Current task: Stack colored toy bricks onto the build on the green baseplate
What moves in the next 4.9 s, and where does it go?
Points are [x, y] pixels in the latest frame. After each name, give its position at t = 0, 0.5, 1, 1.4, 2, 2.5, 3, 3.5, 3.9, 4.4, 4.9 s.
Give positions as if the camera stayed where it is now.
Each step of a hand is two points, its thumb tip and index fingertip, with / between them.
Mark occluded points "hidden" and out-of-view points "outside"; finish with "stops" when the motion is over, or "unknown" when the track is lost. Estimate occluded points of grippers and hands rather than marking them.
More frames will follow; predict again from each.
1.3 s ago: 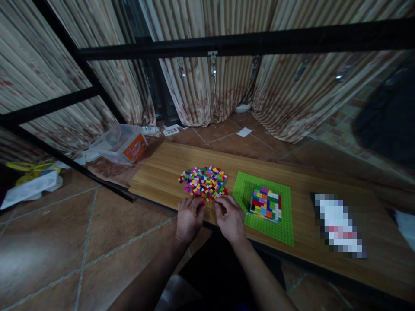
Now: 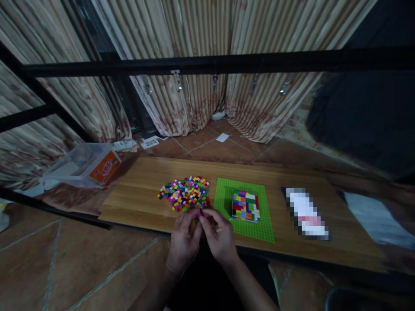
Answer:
magenta toy brick: [201, 212] [248, 213] [251, 194] stops
red toy brick: hidden hidden hidden hidden hidden hidden [209, 202] [209, 202] [209, 203] [208, 204] [205, 213]
left hand: [199, 223]/[200, 213] [209, 220]/[213, 212] [208, 215]/[211, 210] [209, 216]/[212, 210] [209, 216]/[214, 210] [211, 218]/[215, 211] [208, 218]/[214, 212] [194, 223]/[201, 221] [193, 225]/[196, 223] [193, 223]/[195, 221] [203, 211]/[205, 212]
right hand: [204, 218]/[200, 213] [251, 218]/[247, 211] [258, 193]/[253, 193] [254, 193]/[250, 194] [250, 194]/[248, 195] [249, 195]/[247, 196] [273, 198]/[272, 195] [221, 227]/[214, 224] [212, 205]/[204, 201] [208, 207]/[204, 196] [209, 219]/[206, 205]

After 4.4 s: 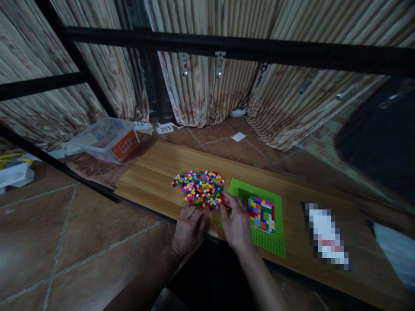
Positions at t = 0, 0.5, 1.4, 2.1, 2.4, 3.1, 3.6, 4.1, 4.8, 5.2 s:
red toy brick: [222, 201] [222, 210] [232, 217] [282, 206] [278, 205] [279, 203] [277, 202] [272, 205] [279, 205] [279, 205]
left hand: [205, 217]/[207, 215] [221, 208]/[221, 209] [227, 209]/[224, 213] [223, 199]/[224, 201] [220, 204]/[222, 204] [205, 200]/[207, 199] [190, 192]/[190, 191] stops
right hand: [224, 204]/[221, 192] [225, 216]/[224, 203] [233, 218]/[233, 210] [282, 207]/[280, 207] [277, 207]/[274, 205] [281, 200]/[274, 200] [275, 199]/[269, 201] [271, 202]/[266, 202] [258, 225]/[272, 213] [254, 223]/[265, 210]

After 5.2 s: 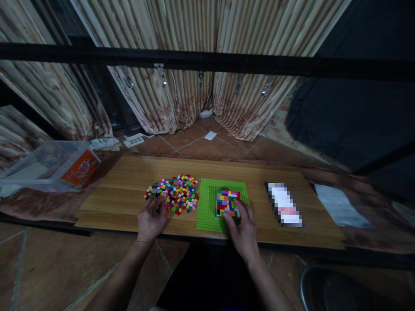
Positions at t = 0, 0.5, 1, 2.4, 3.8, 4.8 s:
right hand: [227, 214]/[234, 200] [229, 209]/[237, 196] [229, 210]/[237, 197] [229, 211]/[237, 197] [174, 202]/[168, 201] [176, 201]/[170, 201]

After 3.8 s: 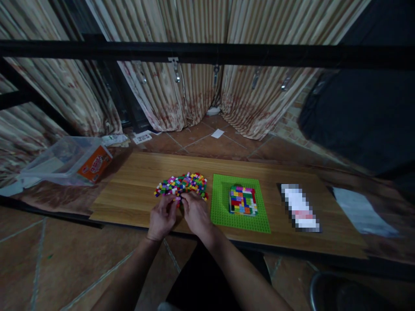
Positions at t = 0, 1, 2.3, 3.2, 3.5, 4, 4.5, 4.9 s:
white toy brick: hidden [184, 200] [255, 206] [255, 196] stops
small yellow toy brick: hidden hidden hidden hidden hidden hidden [172, 196] [225, 195]
left hand: [177, 203]/[177, 199] [175, 203]/[177, 199] [179, 202]/[177, 198] [179, 202]/[176, 197] [179, 202]/[176, 197] [178, 202]/[178, 196] [174, 200]/[175, 195] [226, 198]/[229, 194]
right hand: [184, 199]/[178, 198] [187, 199]/[181, 199] [259, 207]/[257, 206] [256, 193]/[256, 197] [256, 191]/[255, 196] [256, 192]/[253, 198] [271, 201]/[268, 199] [271, 201]/[265, 198]

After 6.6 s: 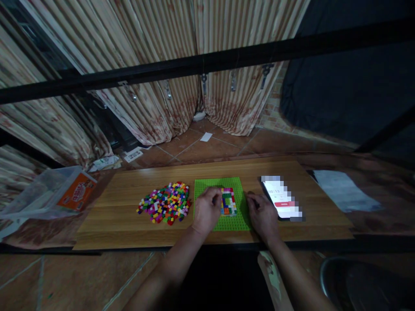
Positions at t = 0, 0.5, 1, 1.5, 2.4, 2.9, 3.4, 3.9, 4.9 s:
small yellow toy brick: [222, 191] [229, 191] [229, 191] hidden hidden [229, 196] [229, 196] [229, 196] hidden
small green toy brick: hidden hidden hidden hidden hidden hidden [172, 219] [175, 218] [224, 194]
left hand: [219, 196]/[224, 199] [226, 192]/[232, 193] [227, 193]/[233, 192] [227, 193]/[233, 194] [222, 199]/[230, 191] [179, 237]/[184, 228] [157, 232]/[159, 230] [177, 227]/[180, 222] [223, 199]/[226, 196]

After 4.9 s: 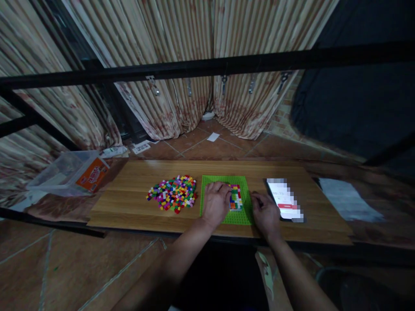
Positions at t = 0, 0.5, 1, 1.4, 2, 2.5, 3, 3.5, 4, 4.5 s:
left hand: [230, 193]/[233, 192] [239, 189]/[239, 191] [237, 191]/[238, 190] [233, 187]/[233, 177] [234, 189]/[234, 181] [235, 188]/[237, 185] [235, 188]/[237, 186] [235, 187]/[233, 180] [229, 217]/[220, 193] [226, 214]/[220, 192]

